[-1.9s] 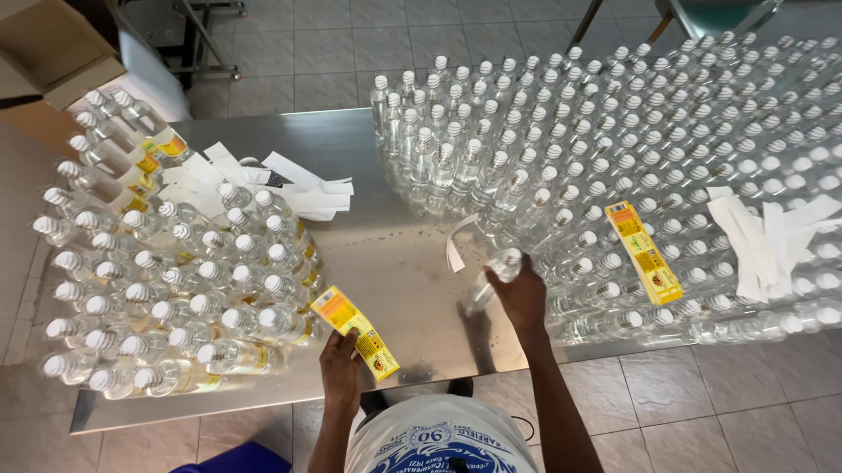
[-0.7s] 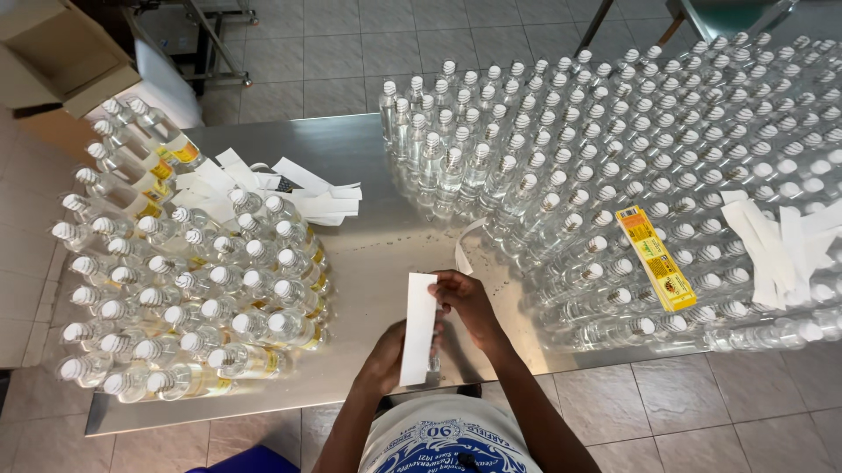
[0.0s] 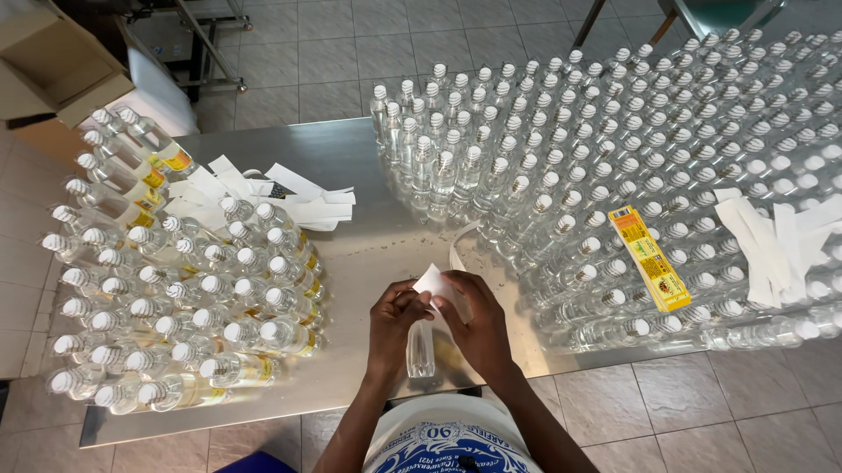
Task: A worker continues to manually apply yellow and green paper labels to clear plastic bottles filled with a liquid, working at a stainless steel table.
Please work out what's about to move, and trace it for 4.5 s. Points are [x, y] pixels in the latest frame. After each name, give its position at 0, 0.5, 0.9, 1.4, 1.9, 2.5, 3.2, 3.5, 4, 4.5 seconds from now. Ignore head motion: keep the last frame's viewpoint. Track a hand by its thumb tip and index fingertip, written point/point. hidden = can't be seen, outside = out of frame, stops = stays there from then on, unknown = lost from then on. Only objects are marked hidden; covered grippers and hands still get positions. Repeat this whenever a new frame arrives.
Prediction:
yellow and green label: [438, 292] [442, 302] [450, 318] [481, 287] [456, 287] [469, 318] [458, 343] [450, 359] [463, 329] [454, 310]
left hand: [426, 302]/[424, 291] [423, 301]/[428, 294] [419, 299]/[422, 288] [444, 328]/[435, 302] [431, 314]/[424, 287] [433, 320]/[423, 294] [442, 322]/[438, 302] [450, 328]/[441, 303] [446, 331]/[453, 318] [427, 317]/[442, 312]
right hand: [440, 305]/[445, 284] [431, 318]/[437, 294] [449, 311]/[453, 291] [502, 287]/[528, 275] [472, 323]/[492, 282] [442, 329]/[450, 297] [467, 326]/[462, 322] [469, 331]/[460, 332] [463, 330]/[459, 326] [455, 331]/[455, 324]

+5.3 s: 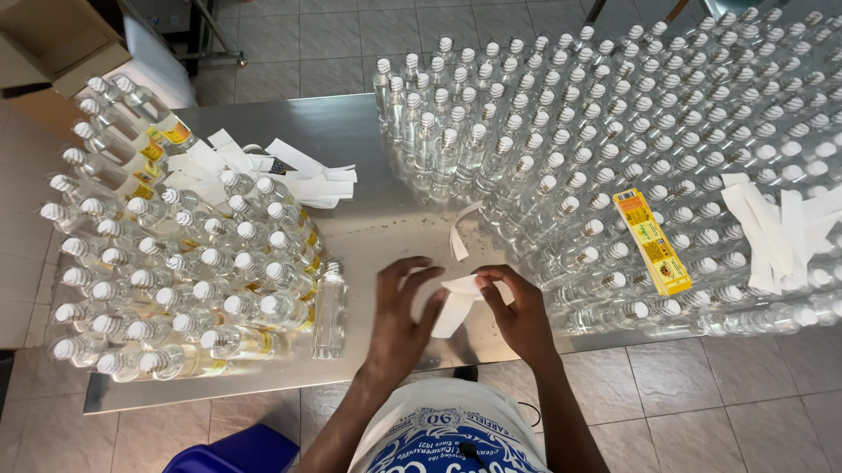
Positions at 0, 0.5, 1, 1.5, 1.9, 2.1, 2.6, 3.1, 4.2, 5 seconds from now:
clear plastic bottle with white cap: [329, 313] [329, 313] [329, 313] [329, 313] [329, 313] [329, 313] [329, 313] [335, 297] [389, 298] [389, 298]
yellow and green label: [459, 300] [462, 304] [454, 298] [422, 301] [422, 289] [416, 289] [313, 345] [321, 345] [392, 287] [404, 306]
white backing paper strip: [451, 315] [463, 312] [452, 304] [443, 292] [456, 293] [468, 271] [475, 250] stops
left hand: [445, 298]/[443, 275] [448, 297]/[452, 295] [449, 306]/[454, 299] [402, 301]/[407, 295] [399, 304]/[404, 299] [395, 313]/[399, 306] [288, 362]/[291, 357] [296, 355]/[300, 352] [360, 295]/[368, 286] [370, 299]/[368, 304]
right hand: [480, 290]/[475, 282] [467, 293]/[470, 284] [473, 297]/[466, 295] [525, 291]/[464, 276] [458, 290]/[434, 273] [456, 269]/[441, 262] [417, 286]/[436, 277] [327, 311]/[362, 273] [417, 304]/[419, 296] [440, 312]/[440, 313]

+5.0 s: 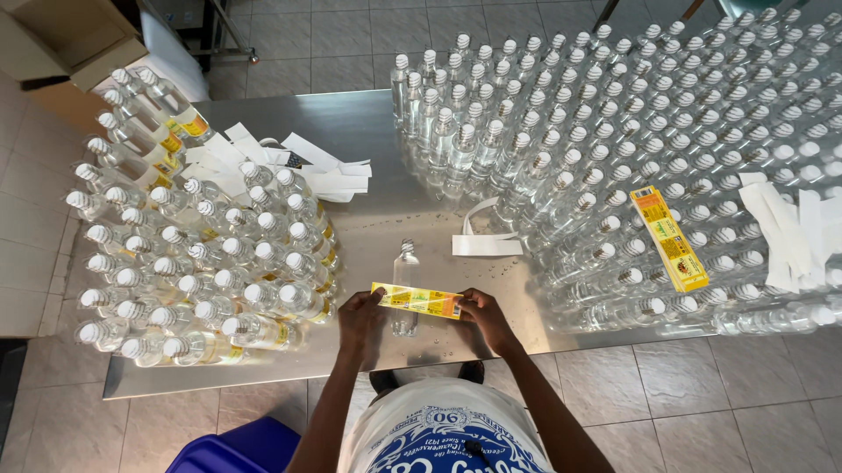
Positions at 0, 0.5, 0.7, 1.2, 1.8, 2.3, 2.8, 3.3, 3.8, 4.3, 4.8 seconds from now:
yellow and green label: [417, 301] [401, 297] [404, 298] [402, 302] [403, 307] [401, 304] [403, 312] [405, 316] [406, 317] [405, 316] [400, 306]
left hand: [383, 293]/[381, 298] [384, 301]/[373, 300] [385, 305]/[374, 302] [376, 307]/[371, 302] [377, 313]/[373, 306] [372, 312]/[366, 307] [375, 319]/[368, 313] [378, 320]/[369, 316] stops
right hand: [453, 307]/[452, 308] [433, 301]/[437, 304] [440, 308]/[449, 301] [429, 312]/[429, 312] [437, 304]/[435, 306] [435, 305]/[436, 307] [422, 317]/[439, 314] [424, 318]/[442, 317] [424, 318]/[442, 317] [421, 318]/[438, 317] [424, 318]/[430, 290]

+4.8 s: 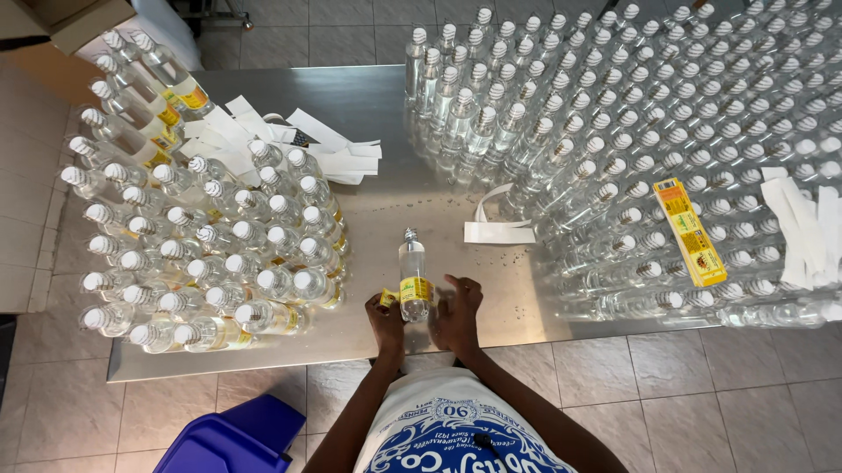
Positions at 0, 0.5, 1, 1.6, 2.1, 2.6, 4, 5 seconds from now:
clear plastic bottle with white cap: [413, 277] [416, 273] [441, 245] [371, 315] [305, 323] [305, 315] stops
yellow and green label: [413, 290] [411, 288] [431, 267] [378, 330] [321, 325] [321, 317] stops
clear plastic bottle with white cap: [581, 213] [581, 213] [581, 213] [581, 213] [581, 213] [581, 213] [581, 213] [463, 303]
yellow and green label: [689, 231] [689, 231] [689, 231] [689, 231] [689, 231] [692, 219] [430, 295] [434, 295]
left hand: [395, 301]/[380, 297] [399, 299]/[377, 289] [438, 315]/[420, 279] [398, 327]/[367, 309] [336, 328]/[285, 330] [371, 337]/[354, 337] [427, 304]/[429, 302] [432, 283]/[441, 268]
right hand: [439, 303]/[445, 275] [402, 287]/[408, 285] [421, 283]/[427, 259] [421, 318]/[410, 280] [666, 255]/[662, 240] [683, 241]/[704, 227] [579, 200]/[632, 190] [439, 284]/[462, 291]

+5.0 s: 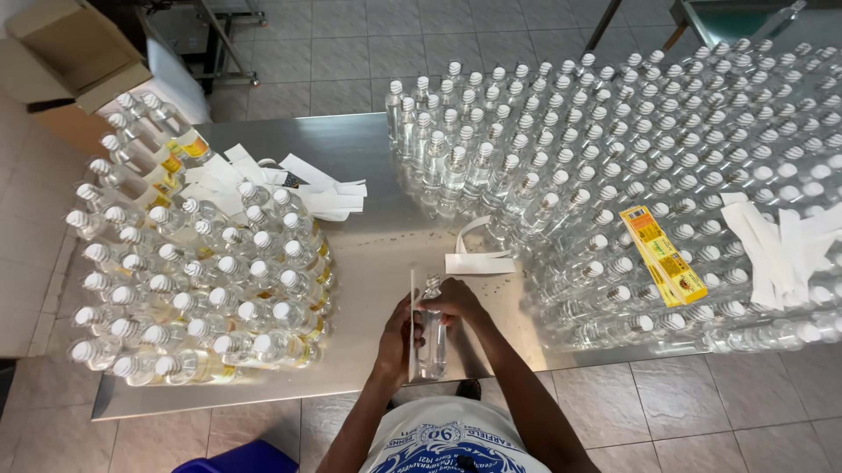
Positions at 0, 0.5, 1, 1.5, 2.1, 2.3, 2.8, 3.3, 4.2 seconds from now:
clear plastic bottle with white cap: [432, 328] [437, 326] [412, 295] stops
yellow and green label: [413, 325] [417, 325] [461, 287] [468, 292] [463, 316] [453, 319] [458, 311] [475, 287] [452, 328]
left hand: [410, 313]/[420, 299] [405, 303]/[441, 302] [440, 318]/[444, 306] [451, 309]/[444, 295] [436, 304]/[436, 291] [440, 299]/[431, 280] [445, 307]/[450, 298] [412, 323]/[405, 310] [443, 315]/[448, 309]
right hand: [420, 315]/[442, 321] [431, 300]/[439, 290] [491, 266]/[495, 256] [450, 317]/[449, 285] [462, 308]/[460, 298] [461, 307]/[458, 305] [453, 309]/[451, 308] [494, 287]/[495, 279] [460, 303]/[452, 303]

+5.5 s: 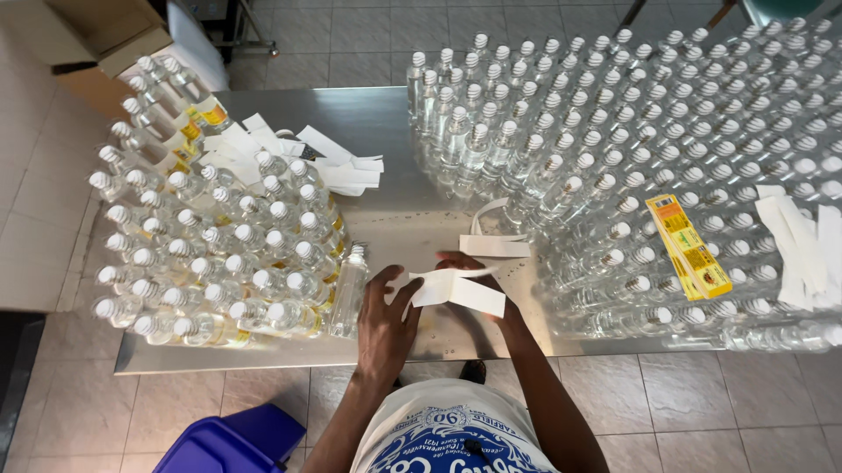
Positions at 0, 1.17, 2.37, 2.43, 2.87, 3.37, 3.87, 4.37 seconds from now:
clear plastic bottle with white cap: [349, 292] [417, 282] [434, 286] stops
yellow and green label: [438, 284] [440, 290] [424, 286] [427, 284] [446, 298] [431, 303] stops
white backing paper strip: [474, 294] [444, 305] [527, 237] [512, 234] [486, 251] stops
left hand: [413, 305]/[419, 292] [409, 298]/[399, 312] [396, 300]/[399, 307] [399, 301]/[402, 307] [421, 300]/[419, 306] [411, 307]/[405, 312] stops
right hand: [461, 292]/[438, 257] [413, 330]/[408, 321] [533, 227]/[552, 218] [520, 222]/[531, 214] [470, 303]/[471, 304] [449, 311]/[451, 313] stops

